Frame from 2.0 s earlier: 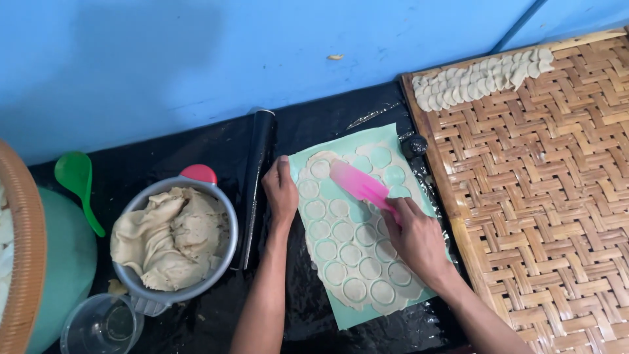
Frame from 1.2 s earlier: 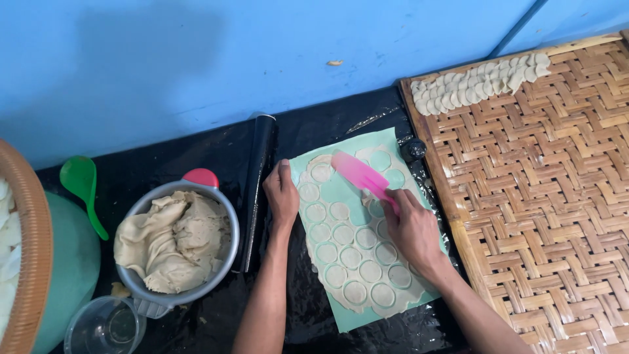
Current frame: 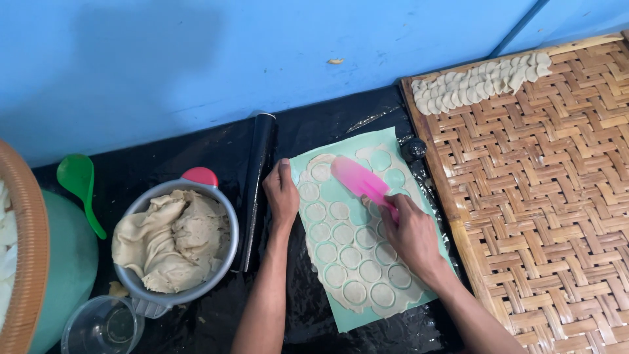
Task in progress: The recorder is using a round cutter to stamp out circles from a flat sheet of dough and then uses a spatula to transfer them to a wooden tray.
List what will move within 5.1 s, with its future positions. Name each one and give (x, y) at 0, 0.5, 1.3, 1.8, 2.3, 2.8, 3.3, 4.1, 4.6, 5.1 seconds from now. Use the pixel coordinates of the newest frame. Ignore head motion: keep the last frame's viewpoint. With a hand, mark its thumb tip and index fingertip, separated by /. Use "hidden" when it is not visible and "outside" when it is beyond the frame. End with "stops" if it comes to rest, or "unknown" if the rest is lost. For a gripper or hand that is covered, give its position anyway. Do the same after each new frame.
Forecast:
pink spatula: (366, 183) (357, 183) (551, 109) (556, 106) (489, 130) (348, 196) (342, 195) (471, 139) (575, 95) (570, 100)
dough circle: (321, 171) (319, 170) (530, 83) (529, 80) hidden hidden hidden hidden hidden hidden
dough circle: (309, 191) (309, 191) (309, 191) (309, 191) (309, 191) (309, 191) (309, 191) (449, 110) (557, 63) (553, 59)
right hand: (381, 209)/(389, 203) (375, 208)/(377, 202) (548, 134)/(552, 138) (554, 128)/(563, 132) (492, 160)/(503, 158) (368, 224)/(376, 213) (363, 219)/(368, 209) (480, 170)/(479, 169) (570, 119)/(576, 125) (562, 126)/(578, 124)

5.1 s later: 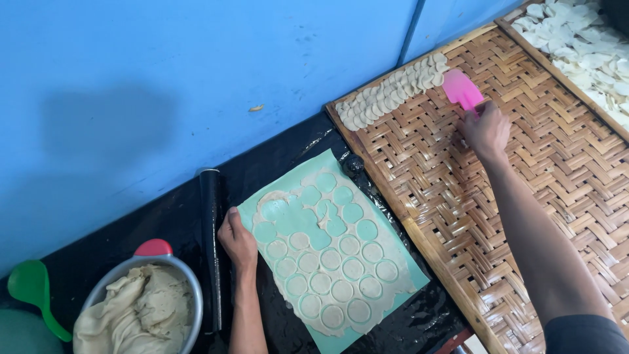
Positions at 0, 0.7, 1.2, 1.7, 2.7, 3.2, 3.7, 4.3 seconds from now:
pink spatula: (466, 93) (325, 223) (300, 242) (300, 245) (468, 84) (472, 85) (403, 191) (335, 246)
dough circle: (277, 250) (277, 250) (277, 250) (269, 248) (445, 63) (442, 71) hidden hidden
left hand: (232, 210)/(249, 212) (225, 210)/(237, 215) (220, 209)/(233, 217) (219, 210)/(233, 217) (233, 210)/(247, 212) (233, 212)/(249, 215) (237, 221)/(244, 219) (244, 245)/(253, 230)
right hand: (467, 115)/(479, 111) (351, 237)/(354, 228) (326, 258)/(330, 247) (326, 260)/(327, 252) (469, 103)/(478, 106) (481, 111)/(491, 98) (418, 220)/(425, 208) (356, 277)/(360, 261)

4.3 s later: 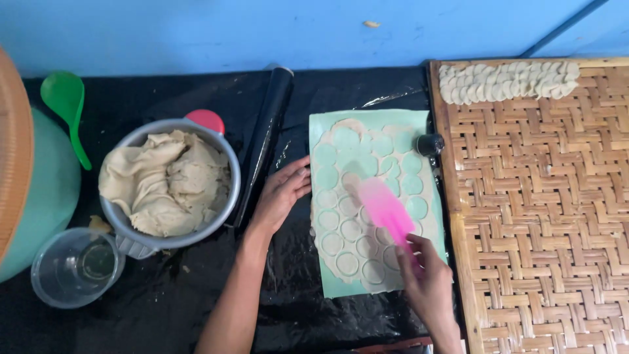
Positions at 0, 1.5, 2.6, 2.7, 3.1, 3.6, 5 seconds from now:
pink spatula: (390, 213) (397, 186) (387, 206) (387, 205) (401, 201) (388, 200) (504, 133)
dough circle: (351, 182) (351, 182) (351, 182) (351, 182) (351, 182) (351, 184) (456, 107)
lump of dough scraps: (348, 126) (364, 136) (371, 122) stops
left hand: (303, 170)/(314, 160) (308, 173)/(319, 164) (315, 154)/(315, 157) stops
right hand: (400, 251)/(409, 238) (420, 216)/(401, 218) (418, 242)/(414, 222) (418, 240)/(413, 220) (423, 237)/(423, 217) (409, 232)/(411, 216) (507, 174)/(516, 155)

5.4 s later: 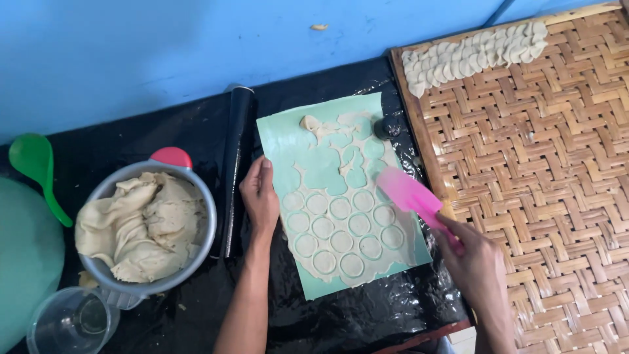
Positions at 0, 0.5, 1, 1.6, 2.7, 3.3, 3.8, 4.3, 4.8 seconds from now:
pink spatula: (415, 198) (403, 210) (397, 210) (456, 132) (393, 166) (381, 203) (378, 207) (370, 209) (463, 120)
dough circle: (363, 201) (363, 201) (363, 197) (432, 103) (421, 88) (421, 88) (421, 88) (421, 88) hidden
dough circle: (340, 208) (340, 208) (340, 208) (340, 208) (340, 208) (340, 208) (340, 208) (333, 204) (446, 90)
right hand: (437, 233)/(439, 215) (425, 245)/(426, 228) (425, 240)/(426, 228) (467, 172)/(469, 160) (425, 196)/(425, 177) (411, 234)/(411, 216) (409, 234)/(407, 216) (403, 236)/(400, 228) (471, 158)/(469, 151)

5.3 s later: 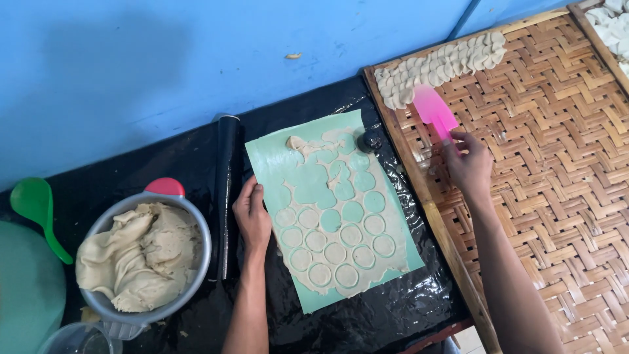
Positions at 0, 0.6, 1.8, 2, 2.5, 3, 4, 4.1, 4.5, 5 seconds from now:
pink spatula: (437, 113) (433, 170) (355, 84) (379, 132) (394, 226) (327, 225) (350, 202) (383, 181) (448, 119) (461, 113)
dough circle: (286, 216) (286, 216) (286, 216) (286, 216) (286, 216) (286, 216) (311, 191) (352, 164) (419, 97) (422, 97)
left hand: (258, 186)/(262, 173) (255, 187)/(264, 186) (254, 189)/(262, 197) (250, 193)/(259, 201) (258, 196)/(271, 191) (253, 173)/(265, 166) (257, 179)/(270, 172) (256, 178)/(270, 171) stops
right hand: (446, 142)/(451, 135) (442, 208)/(448, 194) (358, 122)/(376, 97) (395, 161)/(406, 149) (414, 265)/(420, 252) (353, 258)/(352, 235) (376, 233)/(377, 220) (406, 214)/(408, 204) (458, 150)/(464, 140) (470, 145)/(476, 129)

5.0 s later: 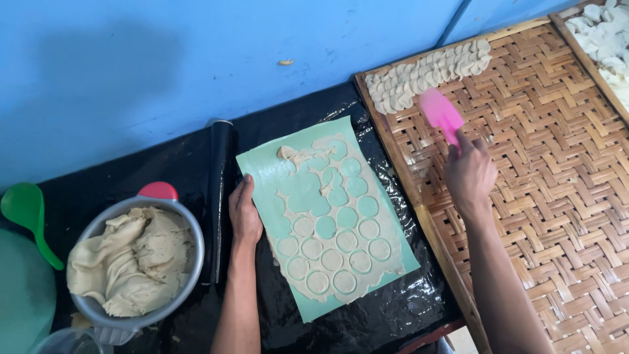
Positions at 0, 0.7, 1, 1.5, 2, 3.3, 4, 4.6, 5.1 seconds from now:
pink spatula: (445, 116) (376, 215) (374, 217) (367, 220) (392, 182) (410, 171) (379, 162) (323, 182) (404, 205)
green mat with dough sheet: (327, 217) (313, 194) (316, 191) (316, 194) (316, 194) (316, 194) (316, 194) (316, 194) (317, 201)
dough circle: (346, 240) (346, 240) (346, 240) (332, 217) (358, 169) (411, 97) stops
left hand: (246, 178)/(260, 171) (236, 152)/(249, 146) (235, 154)/(249, 148) (233, 155)/(249, 148) (235, 154)/(247, 147) (235, 153)/(248, 146) (236, 156)/(247, 147) (238, 155)/(251, 148) (235, 159)/(250, 157)
right hand: (454, 147)/(459, 131) (401, 245)/(401, 225) (400, 246)/(399, 225) (397, 243)/(395, 227) (415, 215)/(412, 205) (428, 203)/(432, 189) (396, 180)/(399, 174) (369, 217)/(346, 190) (406, 243)/(417, 236)

